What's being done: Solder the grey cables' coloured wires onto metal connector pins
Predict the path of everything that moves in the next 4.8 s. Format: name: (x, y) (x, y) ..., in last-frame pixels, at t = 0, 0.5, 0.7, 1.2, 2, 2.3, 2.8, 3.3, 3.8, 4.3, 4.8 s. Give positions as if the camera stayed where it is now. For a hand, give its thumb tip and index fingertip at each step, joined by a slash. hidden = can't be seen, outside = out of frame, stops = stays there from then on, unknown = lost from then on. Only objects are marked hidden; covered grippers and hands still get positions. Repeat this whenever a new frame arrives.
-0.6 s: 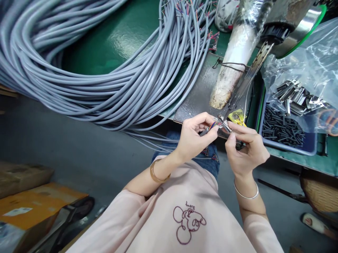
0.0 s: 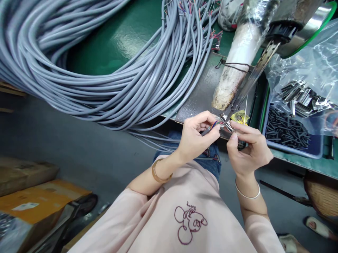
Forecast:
grey cable with coloured wires and metal connector: (222, 123) (222, 124) (223, 125) (224, 125) (230, 140) (234, 151) (220, 140) (224, 141) (223, 140) (224, 137) (222, 142)
thin silver solder wire: (246, 112) (246, 113) (247, 114) (244, 112) (255, 112) (246, 118) (263, 134) (248, 117) (253, 126) (251, 128) (261, 133)
left hand: (221, 127)/(215, 131) (222, 129)/(216, 132) (222, 129)/(218, 133) (222, 129)/(219, 133) (227, 146)/(226, 143) (232, 165)/(237, 167) (217, 143)/(221, 142) (223, 149)/(224, 144) (223, 144)/(225, 137) (223, 145)/(218, 141) (223, 147)/(217, 146)
right hand: (231, 133)/(234, 139) (229, 135)/(232, 142) (230, 134)/(232, 141) (229, 132)/(232, 137) (234, 143)/(238, 147) (238, 146)/(242, 151) (263, 154)/(255, 151) (232, 138)/(230, 141) (229, 147)/(226, 136) (220, 156)/(215, 150) (270, 160)/(285, 154)

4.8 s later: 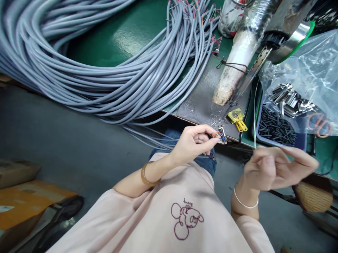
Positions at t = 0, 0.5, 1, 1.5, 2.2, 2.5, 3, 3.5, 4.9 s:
grey cable with coloured wires and metal connector: (220, 136) (219, 129) (221, 126) (221, 127) (221, 122) (221, 118) (220, 119) stops
thin silver solder wire: (255, 126) (242, 118) (241, 115) (242, 116) (244, 112) stops
left hand: (221, 140)/(216, 139) (222, 137)/(213, 136) (222, 134)/(215, 131) (218, 135)/(214, 132) (221, 125)/(212, 127) (221, 121)/(213, 125) (222, 122)/(213, 125) (223, 126)/(213, 127) (220, 128)/(217, 124)
right hand: (263, 150)/(275, 144) (226, 137)/(229, 139) (229, 135)/(232, 137) (229, 135)/(233, 138) (227, 132)/(229, 136) stops

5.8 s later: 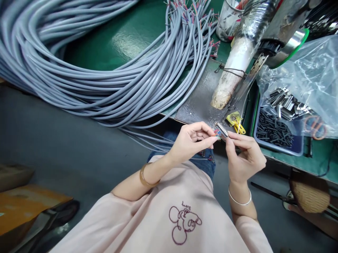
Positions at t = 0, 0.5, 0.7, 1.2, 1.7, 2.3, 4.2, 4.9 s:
grey cable with coloured wires and metal connector: (219, 131) (220, 123) (219, 121) (219, 124) (218, 125) (219, 120) (217, 136) (216, 129)
thin silver solder wire: (240, 119) (239, 115) (238, 112) (238, 115) (242, 116) (240, 109) hidden (238, 117)
left hand: (219, 141)/(213, 137) (218, 126)/(213, 130) (219, 124)/(213, 128) (219, 126)/(213, 129) (220, 133)/(213, 134) (219, 124)/(212, 127) (207, 148)/(209, 142) (217, 136)/(210, 136)
right hand: (227, 139)/(229, 142) (223, 132)/(226, 136) (224, 130)/(226, 134) (221, 134)/(223, 137) (226, 133)/(228, 137) (223, 129)/(225, 133) unknown

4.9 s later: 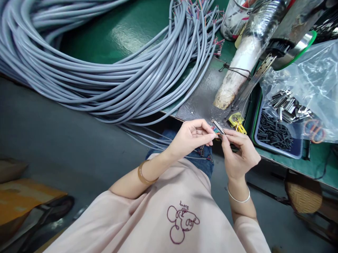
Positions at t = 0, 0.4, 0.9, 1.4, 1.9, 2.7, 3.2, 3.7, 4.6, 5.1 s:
grey cable with coloured wires and metal connector: (217, 129) (219, 122) (221, 119) (220, 121) (221, 119) (224, 142) (225, 147) (222, 142) (223, 144) (222, 141)
thin silver solder wire: (240, 118) (242, 114) (243, 111) (243, 111) (243, 109) (246, 125) (253, 115) (266, 147) hidden hidden
left hand: (218, 136)/(211, 136) (220, 128)/(215, 130) (221, 124)/(215, 127) (219, 128)/(214, 128) (222, 127)/(217, 128) (225, 144)/(221, 143) (218, 151)/(219, 154) (214, 148)/(215, 146) (213, 150)/(214, 149) (213, 150)/(215, 146)
right hand: (222, 137)/(224, 138) (224, 134)/(226, 137) (225, 129)/(227, 131) (224, 131)/(226, 135) (225, 128)/(227, 129) (226, 145)/(230, 148) (231, 136)/(234, 140) (252, 165)/(245, 163) (265, 136)/(272, 133) (270, 131)/(275, 129)

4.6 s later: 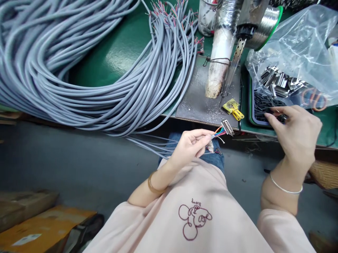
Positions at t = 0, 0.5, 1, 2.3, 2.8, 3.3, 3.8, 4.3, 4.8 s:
grey cable with coloured wires and metal connector: (223, 129) (222, 127) (237, 144) (225, 132) (225, 133) (227, 134) (226, 133) (222, 127) (224, 127)
thin silver solder wire: hidden hidden hidden (231, 107) (230, 108) (231, 108) (230, 108) (233, 106) (238, 104)
small black heat-shrink sleeve: hidden (275, 105) (300, 96) (230, 127) (231, 126) (233, 127) (228, 128) (224, 132) (225, 142)
left hand: (215, 136)/(216, 137) (215, 137)/(217, 134) (232, 149)/(231, 156) (223, 135)/(221, 146) (224, 135)/(220, 148) (224, 136)/(219, 148) (224, 136)/(220, 149) (220, 134)/(218, 143) (223, 144)/(228, 139)
right hand: (265, 115)/(270, 110) (269, 109)/(274, 107) (302, 99)/(303, 94) (233, 123)/(237, 121) (234, 122)/(239, 120) (236, 122)/(240, 122) (231, 124)/(235, 124) (230, 128)/(229, 125) (227, 128)/(226, 121)

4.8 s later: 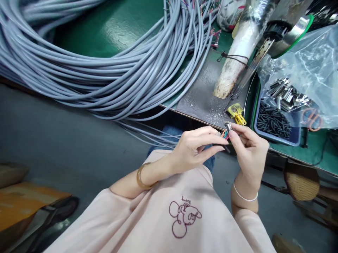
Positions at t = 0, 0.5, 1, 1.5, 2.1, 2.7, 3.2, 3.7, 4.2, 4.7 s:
grey cable with coloured wires and metal connector: (226, 131) (223, 129) (219, 122) (222, 111) (222, 112) (220, 113) (222, 109) (222, 107) (222, 110) (222, 113)
thin silver solder wire: (245, 110) (243, 109) (238, 110) (240, 102) (238, 105) (236, 107) (236, 105) (235, 103) (234, 106) (248, 114)
small black heat-shrink sleeve: (224, 148) (221, 138) (219, 127) (220, 116) (220, 116) (220, 118) (221, 113) (221, 112) (221, 115) (220, 117)
left hand: (223, 149)/(229, 144) (218, 139)/(217, 143) (218, 127)/(211, 129) (216, 117)/(214, 120) (218, 118)/(221, 116) (217, 118)/(219, 121) (218, 113)/(220, 118) (219, 113)/(222, 115) (217, 115)/(221, 120) (215, 118)/(218, 122)
right hand: (228, 133)/(228, 125) (227, 131)/(228, 122) (227, 132)/(230, 131) (227, 122)/(230, 125) (227, 120)/(230, 123) (226, 123)/(228, 125) (226, 120)/(229, 121) (226, 117)/(226, 116) (225, 122)/(226, 123) (252, 129)/(261, 120)

